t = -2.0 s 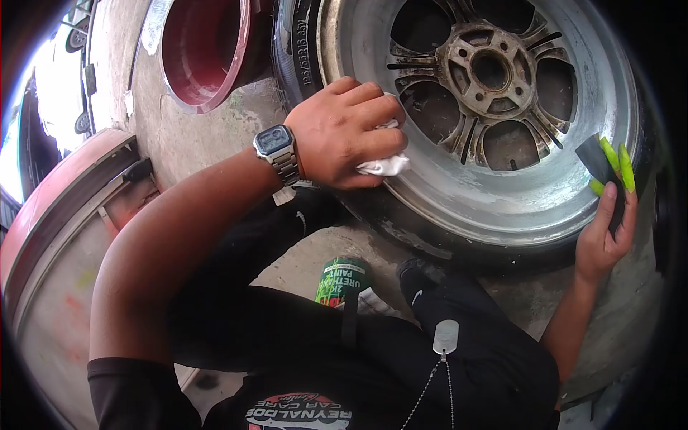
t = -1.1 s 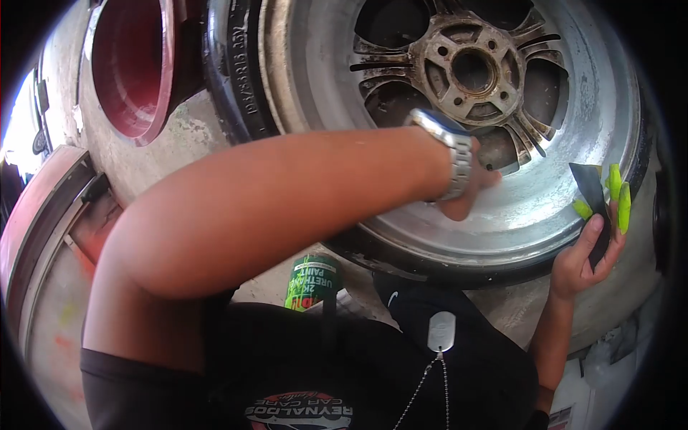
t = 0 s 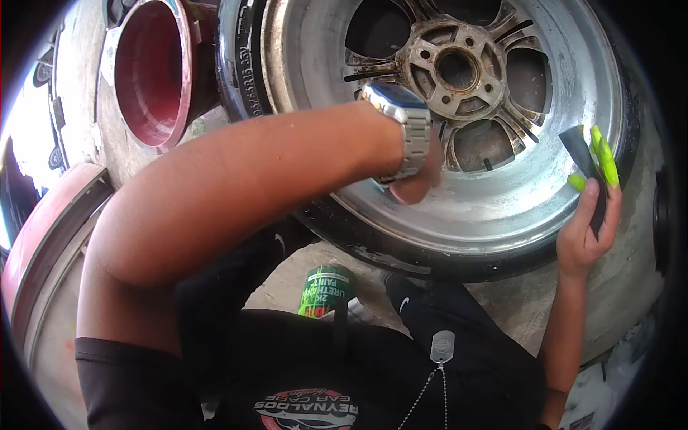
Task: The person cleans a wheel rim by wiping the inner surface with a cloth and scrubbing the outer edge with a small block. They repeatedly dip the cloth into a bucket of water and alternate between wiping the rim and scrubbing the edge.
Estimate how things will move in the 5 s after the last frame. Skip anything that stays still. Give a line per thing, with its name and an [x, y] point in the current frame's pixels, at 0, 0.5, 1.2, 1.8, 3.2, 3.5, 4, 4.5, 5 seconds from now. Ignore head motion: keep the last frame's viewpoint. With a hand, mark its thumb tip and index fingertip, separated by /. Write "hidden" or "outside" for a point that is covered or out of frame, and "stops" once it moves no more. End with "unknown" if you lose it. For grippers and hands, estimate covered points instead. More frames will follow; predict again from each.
crumpled white cloth: [384, 187] [99, 85] [112, 35] [123, 8] [320, 85] [318, 87] [319, 90] [318, 86] [322, 85]
dark gray sandpaper piece: [583, 158] [561, 156] [560, 157] [577, 182] [465, 203] [401, 183] [483, 190] [379, 166] [414, 181]
left hand: [396, 179]/[423, 183] [121, 94]/[122, 55] [211, 64]/[222, 66] [152, 21]/outside [301, 106]/[323, 77] [300, 112]/[320, 80] [310, 109]/[321, 76] [309, 106]/[322, 74] [311, 104]/[327, 71]
right hand: [591, 184]/[602, 167] [578, 178]/[584, 156] [574, 175]/[580, 156] [577, 177]/[589, 163] [494, 219]/[484, 211] [422, 207]/[418, 197] [495, 202]/[490, 195] [384, 192]/[382, 175] [432, 200]/[426, 192]

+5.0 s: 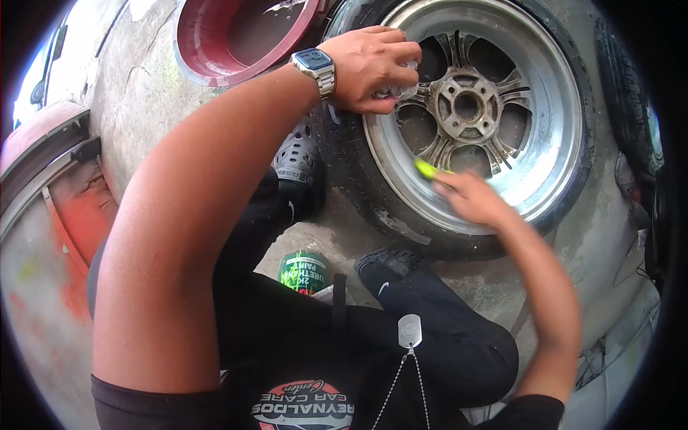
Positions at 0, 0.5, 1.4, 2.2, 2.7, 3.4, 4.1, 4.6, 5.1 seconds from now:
dark gray sandpaper piece: [426, 174] [466, 189] hidden [417, 163] hidden hidden hidden hidden [416, 169]
right hand: [438, 189]/[432, 184] [477, 197]/[472, 192] [469, 193]/[468, 193] [428, 174]/[426, 170] [476, 194]/[474, 191] [466, 190]/[465, 187] [458, 191]/[459, 190] [466, 197]/[461, 191] [429, 184]/[424, 177]

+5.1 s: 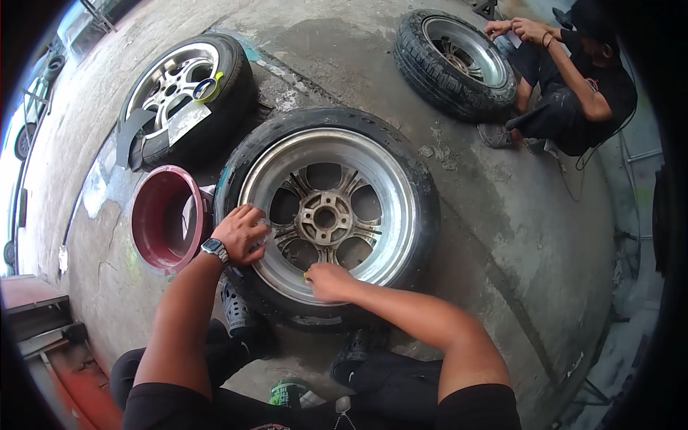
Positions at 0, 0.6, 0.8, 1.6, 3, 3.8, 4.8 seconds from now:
dark gray sandpaper piece: [307, 279] [307, 276] [306, 275] [318, 276] [312, 278] [360, 262] [304, 273]
right hand: [321, 284]/[318, 282] [341, 277]/[346, 272] [306, 277]/[312, 277] [324, 277]/[324, 277] [320, 278]/[322, 282] [371, 258]/[372, 262] [315, 278]/[313, 279]

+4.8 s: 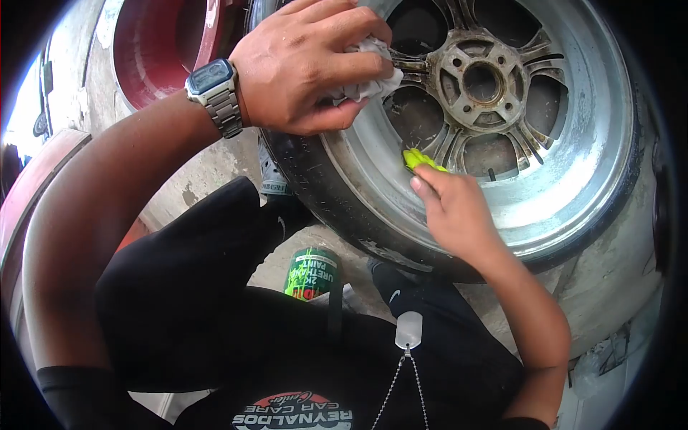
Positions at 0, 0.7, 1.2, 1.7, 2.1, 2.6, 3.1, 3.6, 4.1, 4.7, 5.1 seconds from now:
crumpled white cloth: [371, 77] [372, 79] [370, 78] [367, 80] [366, 80] [369, 79] [363, 87] [403, 191] [395, 147] [406, 148] [405, 149]
dark gray sandpaper piece: [413, 167] [412, 180] [420, 189] [501, 199] [507, 208] [578, 154] [566, 164] [564, 161] [465, 197] [458, 189] [423, 187]
left hand: [356, 105]/[386, 69] [355, 103]/[389, 71] [347, 100]/[379, 69] [349, 103]/[381, 72] [349, 103]/[379, 70] [355, 100]/[389, 72] [365, 115]/[377, 83] [405, 195]/[448, 191] [375, 152]/[392, 116] [378, 153]/[394, 121] [380, 153]/[397, 119]
right hand: [430, 189]/[425, 183] [431, 208]/[423, 199] [456, 209]/[452, 208] [515, 206]/[510, 200] [516, 220]/[509, 214] [585, 188]/[587, 174] [584, 184]/[590, 170] [580, 179]/[588, 169] [472, 217]/[468, 202] [461, 207]/[452, 190] [425, 202]/[425, 191]

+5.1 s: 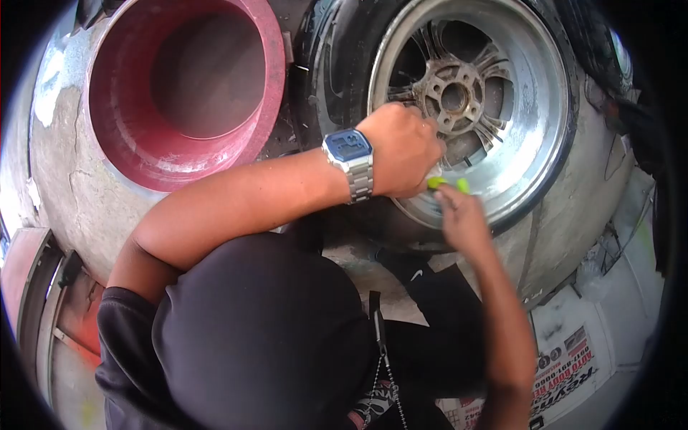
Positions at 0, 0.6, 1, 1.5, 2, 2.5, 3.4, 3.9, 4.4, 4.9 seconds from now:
dark gray sandpaper piece: [435, 190] [452, 181] [436, 183] [464, 182] [464, 182] [464, 182] [471, 174] [455, 179] [449, 181] [439, 182]
right hand: [440, 200]/[437, 192] [460, 194]/[451, 187] [444, 194]/[433, 181] [474, 189]/[464, 179] [425, 187]/[413, 173] [470, 194]/[459, 185] [485, 186]/[474, 175] [475, 190]/[459, 180] [468, 192]/[453, 182] [454, 191]/[441, 183]

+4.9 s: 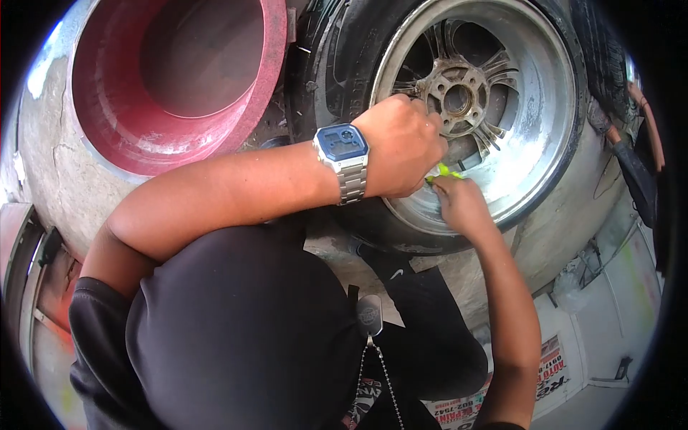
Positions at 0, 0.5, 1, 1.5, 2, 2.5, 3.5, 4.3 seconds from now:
right hand: [446, 194]/[434, 185] [444, 196]/[433, 185] [443, 191]/[434, 186] [446, 190]/[435, 182] [449, 189]/[445, 185] [432, 184]/[435, 186] stops

